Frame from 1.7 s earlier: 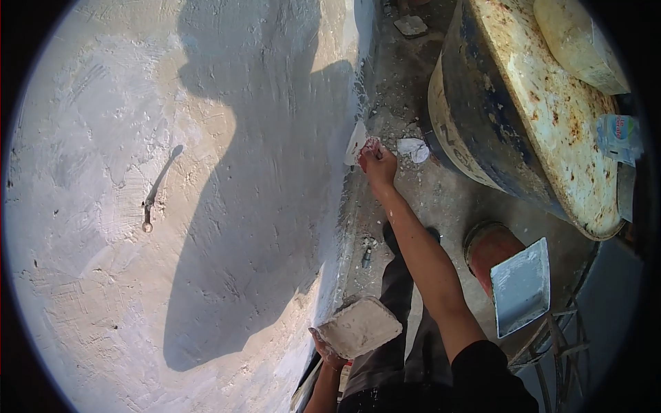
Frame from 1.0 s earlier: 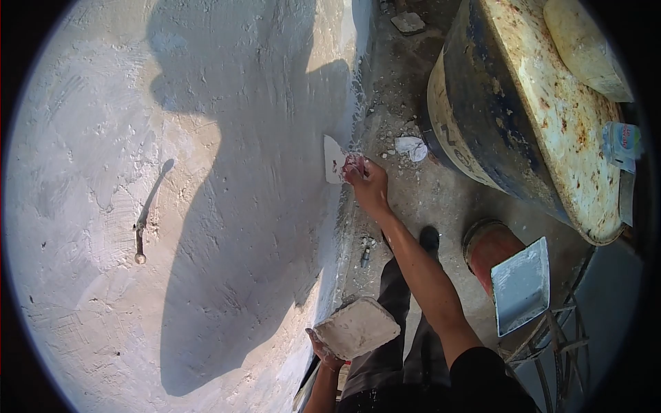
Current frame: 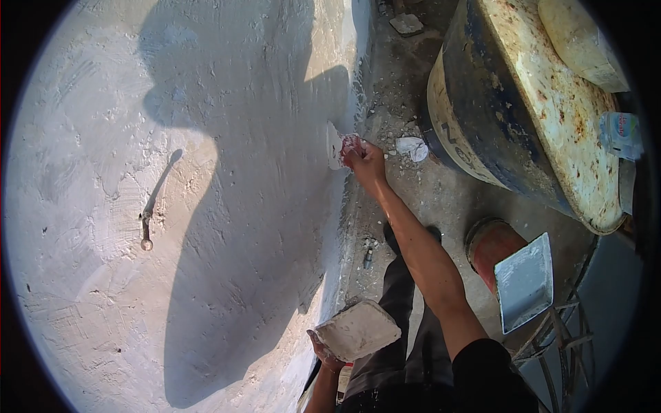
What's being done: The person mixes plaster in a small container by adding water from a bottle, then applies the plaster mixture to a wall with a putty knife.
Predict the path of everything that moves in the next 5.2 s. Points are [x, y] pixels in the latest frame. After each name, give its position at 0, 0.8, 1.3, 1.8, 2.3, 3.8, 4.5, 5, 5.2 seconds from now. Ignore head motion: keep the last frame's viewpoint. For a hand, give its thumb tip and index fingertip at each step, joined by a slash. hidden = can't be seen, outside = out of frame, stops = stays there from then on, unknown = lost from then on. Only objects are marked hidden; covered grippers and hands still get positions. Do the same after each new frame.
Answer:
red plaster-covered putty knife: [341, 148] [297, 184] [334, 154] [297, 188] [347, 152] [335, 145] [358, 151] [339, 154] [332, 159]
right hand: [347, 149]/[343, 145] [302, 203]/[300, 189] [335, 157]/[336, 154] [301, 208]/[302, 197] [356, 155]/[354, 151] [334, 154]/[335, 149] [364, 155]/[363, 150] [346, 157]/[342, 153] [334, 167]/[333, 161]

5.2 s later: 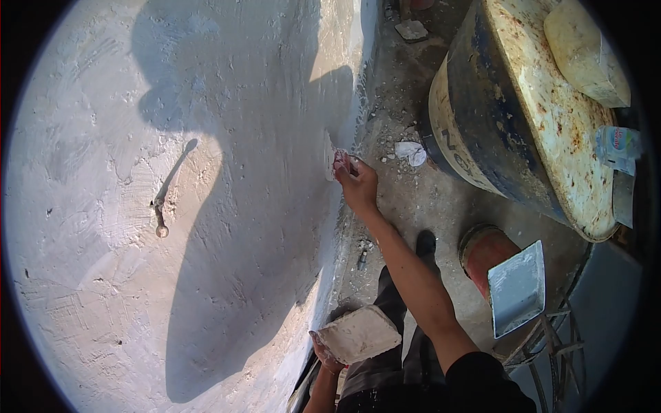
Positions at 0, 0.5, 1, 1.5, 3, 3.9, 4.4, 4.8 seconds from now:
red plaster-covered putty knife: [336, 159] [298, 185] [353, 162] [400, 253] outside outside outside outside
small rectangular plaster tray: [358, 335] [359, 336] [359, 337] [365, 326] outside outside outside outside
right hand: [338, 167]/[337, 161] [300, 206]/[301, 195] [357, 171]/[357, 166] [426, 260]/[422, 248] outside outside outside outside

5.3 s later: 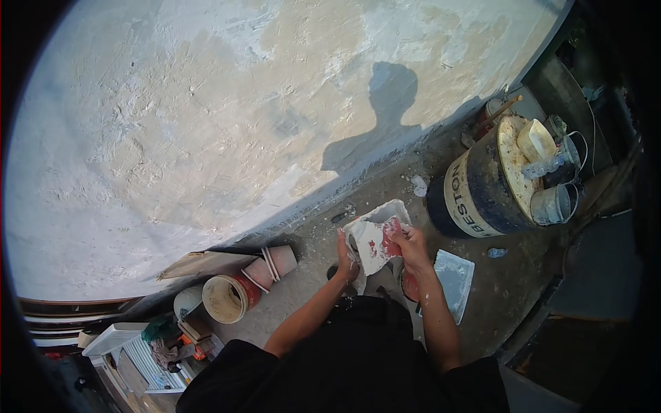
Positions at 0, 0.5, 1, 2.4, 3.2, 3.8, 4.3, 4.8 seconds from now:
red plaster-covered putty knife: [377, 243] [384, 223] [391, 195] [367, 177] [361, 163] [373, 173] [366, 159] [370, 169]
small rectangular plaster tray: [376, 231] [374, 216] [372, 201] [321, 233] [318, 235] stops
left hand: [335, 231]/[364, 224] [336, 208]/[361, 205] [339, 189]/[358, 190] [301, 212]/[313, 221] [298, 215]/[310, 224] stops
right hand: [390, 234]/[386, 229] [398, 216]/[393, 212] [405, 192]/[402, 190] [366, 180]/[367, 179] [362, 166]/[361, 165] [371, 175]/[373, 175] [363, 162]/[364, 160] [372, 173]/[372, 172]

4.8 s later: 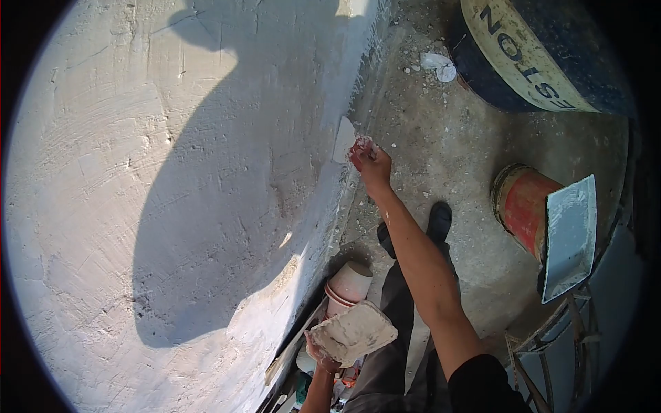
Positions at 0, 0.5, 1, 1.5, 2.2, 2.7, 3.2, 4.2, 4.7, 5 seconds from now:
red plaster-covered putty knife: [350, 145] [336, 150] [287, 165] [347, 156] [313, 163] [218, 216] [256, 268] [285, 302] outside [359, 389]
small rectangular plaster tray: [353, 332] [355, 334] [356, 335] [358, 336] [356, 339] [351, 345] [348, 346] [323, 346] [361, 343] [388, 360]
left hand: [304, 333]/[329, 320] [305, 333]/[332, 320] [305, 334]/[333, 321] [309, 335]/[333, 322] [306, 338]/[332, 324] [307, 341]/[328, 330] [305, 342]/[327, 331] [282, 346]/[304, 331] [298, 342]/[336, 322] [324, 350]/[371, 330]
right hand: [358, 149]/[357, 145] [339, 153]/[337, 147] [285, 188]/[286, 175] [358, 165]/[357, 158] [323, 173]/[319, 167] [225, 249]/[223, 233] [283, 299]/[283, 276] [307, 322]/[306, 308] outside [395, 406]/[367, 393]

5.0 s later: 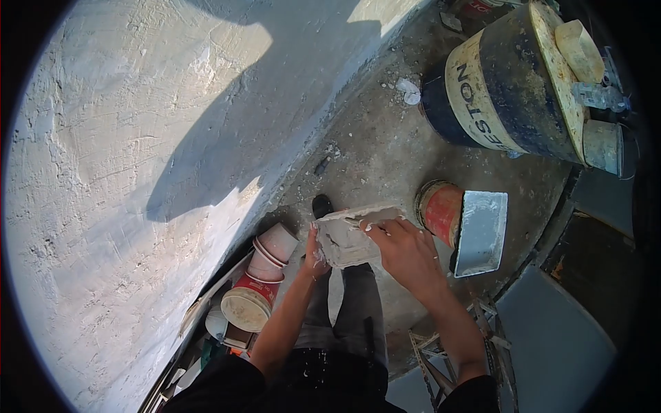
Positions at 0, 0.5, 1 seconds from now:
red plaster-covered putty knife: [358, 223] [360, 230] [356, 246]
left hand: [310, 220]/[345, 212] [311, 233]/[343, 220] [310, 238]/[345, 221]
right hand: [383, 242]/[366, 224] [390, 239]/[367, 230] [381, 250]/[362, 246]

